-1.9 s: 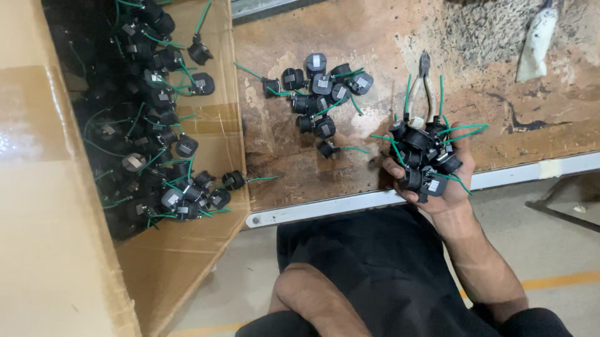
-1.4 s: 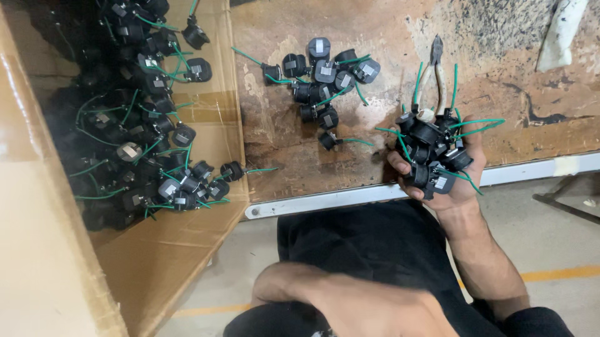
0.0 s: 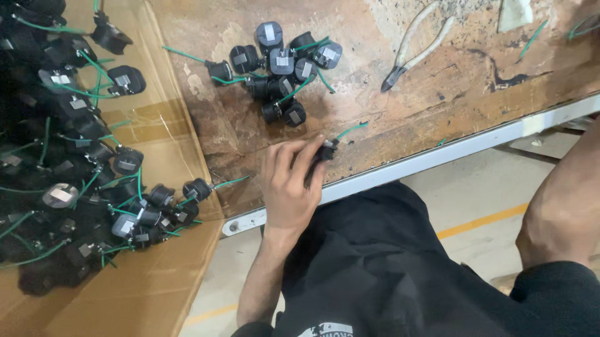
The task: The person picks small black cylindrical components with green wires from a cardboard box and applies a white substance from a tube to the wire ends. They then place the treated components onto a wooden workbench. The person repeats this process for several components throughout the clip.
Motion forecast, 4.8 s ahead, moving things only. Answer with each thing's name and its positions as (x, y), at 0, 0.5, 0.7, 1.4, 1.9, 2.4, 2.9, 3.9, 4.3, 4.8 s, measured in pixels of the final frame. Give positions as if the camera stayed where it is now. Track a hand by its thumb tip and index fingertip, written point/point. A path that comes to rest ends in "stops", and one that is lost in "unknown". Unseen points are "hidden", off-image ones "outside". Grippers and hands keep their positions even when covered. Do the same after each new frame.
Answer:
white glue tube: (515, 13) (465, 101) (454, 120) (453, 86) (439, 53) stops
black component with green wire: (325, 150) (336, 148) (337, 148) (328, 150) (315, 160) (300, 165) (315, 156) (331, 154) (333, 152) (341, 151)
black component with green wire: (293, 113) (293, 113) (293, 113) (293, 113) (293, 113) hidden hidden (396, 156) (383, 162) (384, 161)
left hand: (324, 165)/(320, 139) (334, 163)/(325, 139) (336, 161)/(327, 141) (332, 160)/(314, 144) (319, 167)/(302, 151) (309, 171)/(286, 157) (321, 164)/(302, 148) (333, 163)/(321, 146) (335, 164)/(327, 144) (334, 164)/(333, 146)
right hand: (537, 28)/(555, 20) (547, 48)/(548, 44) (499, 125)/(492, 111) (458, 104)/(465, 84) (339, 110)/(341, 98) (309, 134)/(309, 111) (345, 145)/(328, 128) (368, 149)/(372, 141) (351, 153)/(359, 141) (354, 154)/(365, 144)

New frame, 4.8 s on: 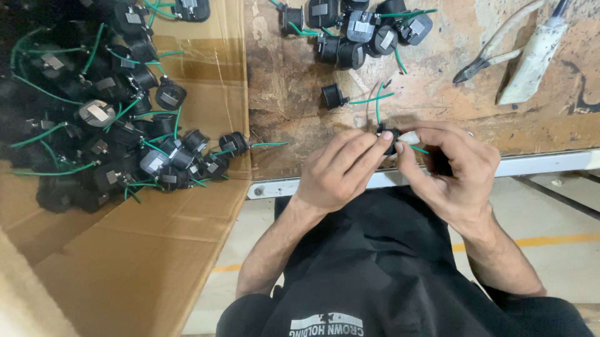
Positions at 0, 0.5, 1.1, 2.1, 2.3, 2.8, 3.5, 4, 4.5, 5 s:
white glue tube: (533, 60) (533, 60) (533, 60) (533, 60) (533, 60) (537, 55) (438, 177) (429, 180) (437, 176) (447, 170)
black component with green wire: (389, 141) (390, 146) (390, 146) (383, 142) (389, 150) (375, 138) (373, 140) (375, 139) stops
black component with green wire: (439, 162) (447, 156) (447, 160) (444, 163) (443, 163) (464, 132) stops
left hand: (379, 153)/(387, 133) (382, 160)/(389, 138) (379, 160)/(389, 140) (377, 159)/(383, 141) (384, 164)/(387, 145) (374, 150)/(362, 133) (375, 150)/(361, 139) (372, 152)/(363, 139) (375, 151)/(364, 138) (377, 152)/(366, 136)
right hand: (403, 147)/(419, 139) (407, 144)/(418, 139) (406, 144)/(421, 139) (395, 156)/(411, 150) (406, 148)/(423, 141) (517, 89)/(580, 58) (448, 179)/(451, 153) (437, 181)/(442, 159) (449, 175)/(450, 152) (463, 169)/(457, 146)

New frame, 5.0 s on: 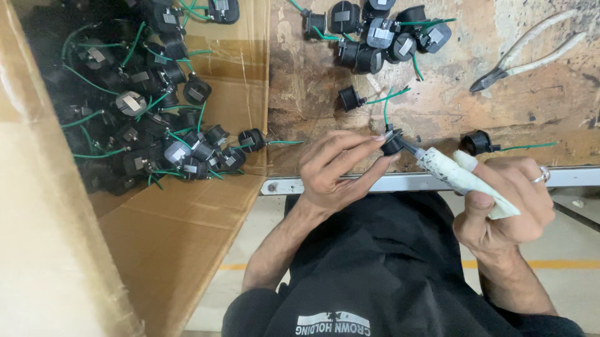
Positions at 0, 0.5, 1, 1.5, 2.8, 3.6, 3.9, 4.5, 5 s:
white glue tube: (459, 178) (447, 186) (472, 163) outside outside stops
black component with green wire: (475, 143) (475, 143) (475, 143) (475, 143) (475, 143) (466, 155) (480, 157) (450, 168) (448, 168)
black component with green wire: (350, 97) (350, 97) (350, 97) (350, 97) (350, 97) (350, 117) (389, 140) (423, 164) (437, 161)
black component with green wire: (368, 60) (368, 60) (368, 60) (368, 60) (368, 60) (368, 60) (368, 60) (368, 60) (395, 103)
left hand: (389, 156)/(380, 139) (388, 157)/(380, 140) (386, 156)/(382, 140) (378, 157)/(376, 141) (381, 161)/(383, 138) (348, 128)/(351, 97) (386, 154)/(380, 123) (411, 163)/(421, 128) (388, 124)/(394, 99)
right hand: (475, 177)/(470, 155) (459, 184)/(456, 161) (501, 159)/(469, 145) outside outside (462, 166)/(479, 136) (474, 177)/(470, 146) (410, 178)/(428, 148) (408, 171)/(427, 148)

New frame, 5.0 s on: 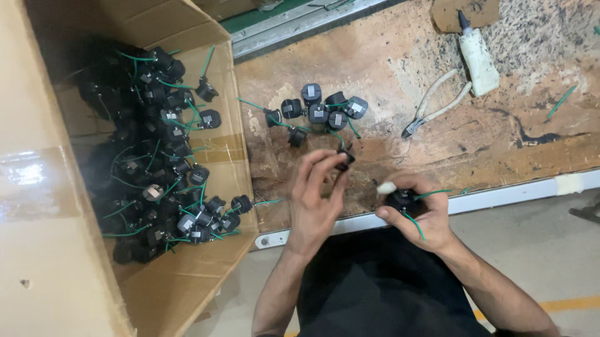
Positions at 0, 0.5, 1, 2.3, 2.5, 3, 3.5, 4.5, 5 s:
black component with green wire: (344, 160) (380, 189) (383, 192) hidden hidden hidden hidden hidden hidden
black component with green wire: (297, 138) (297, 138) (297, 138) (376, 187) (383, 191) hidden hidden hidden hidden
black component with green wire: (337, 120) (337, 120) (337, 120) (337, 120) (337, 120) (340, 123) (359, 168) hidden hidden
black component with green wire: (356, 108) (356, 108) (356, 108) (356, 108) (356, 108) (356, 108) (356, 108) (355, 105) (348, 156)
left hand: (345, 176)/(341, 158) (375, 207)/(374, 175) (374, 203)/(372, 177) (375, 202)/(372, 168) (384, 208)/(380, 170) (351, 148)/(334, 112) (366, 177)/(348, 165) (356, 153)/(365, 108) (353, 166)/(337, 155)
right hand: (378, 212)/(388, 189) (380, 206)/(393, 180) (378, 204)/(383, 187) (376, 204)/(388, 176) (377, 205)/(389, 181) (389, 213)/(402, 192) (382, 198)/(394, 181) (389, 195)/(394, 176) (396, 214)/(412, 178)

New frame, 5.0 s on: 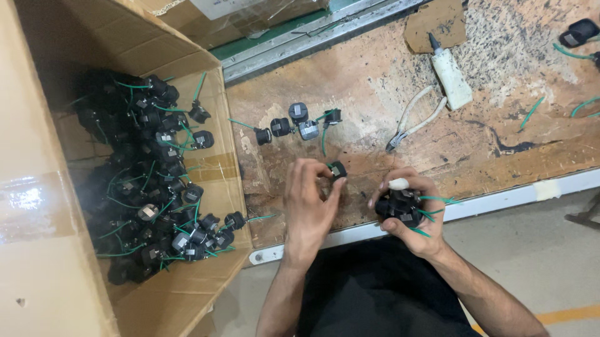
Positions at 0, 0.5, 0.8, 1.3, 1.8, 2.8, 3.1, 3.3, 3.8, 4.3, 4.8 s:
black component with green wire: (336, 170) (343, 177) (360, 196) (384, 206) (411, 200) (403, 202) (402, 202) (401, 202) (400, 202) hidden hidden
black component with green wire: (332, 116) (332, 116) (332, 116) (332, 116) (330, 114) (339, 147) (350, 159) (345, 172) (350, 186) (351, 188) (359, 191)
left hand: (341, 179)/(325, 170) (348, 190)/(343, 161) (383, 207)/(355, 171) (398, 219)/(384, 182) (338, 162)/(344, 114) (353, 153)/(333, 133) (363, 166)/(351, 150) (360, 182)/(335, 165) (371, 194)/(346, 170) (378, 196)/(351, 165) (379, 197)/(354, 164)
right hand: (383, 225)/(396, 189) (395, 224)/(386, 208) (387, 210)/(386, 192) (372, 219)/(380, 199) (392, 219)/(397, 184) (396, 227)/(393, 183) (396, 226)/(392, 184) (396, 226)/(391, 183) (396, 227)/(393, 184) (424, 174)/(373, 180) (423, 167)/(382, 169)

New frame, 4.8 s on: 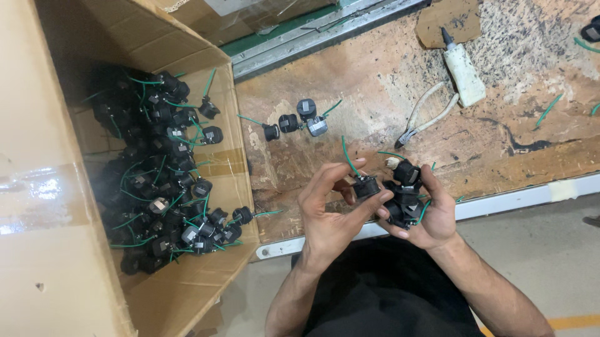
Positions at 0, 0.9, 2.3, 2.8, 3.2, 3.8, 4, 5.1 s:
black component with green wire: (366, 188) (371, 193) (379, 188) (381, 187) (386, 192) hidden hidden (384, 196)
black component with green wire: (317, 126) (317, 126) (350, 160) (358, 173) (356, 178) (372, 182) (373, 179) (381, 174)
black component with green wire: (306, 109) (306, 109) (306, 109) (306, 109) (306, 109) (306, 109) (306, 109) (339, 158)
left hand: (387, 195)/(362, 161) (395, 198)/(375, 163) (361, 169)/(340, 143) (378, 183)/(346, 158) (378, 183)/(349, 164) (387, 194)/(371, 167) (356, 167)/(354, 150) (348, 171)/(323, 147)
right hand: (433, 165)/(390, 167) (427, 165)/(382, 161) (429, 161)/(384, 161) (428, 161)/(384, 163) (429, 163)/(386, 162) (422, 167)/(373, 169) (426, 167)/(378, 163) (432, 162)/(378, 163)

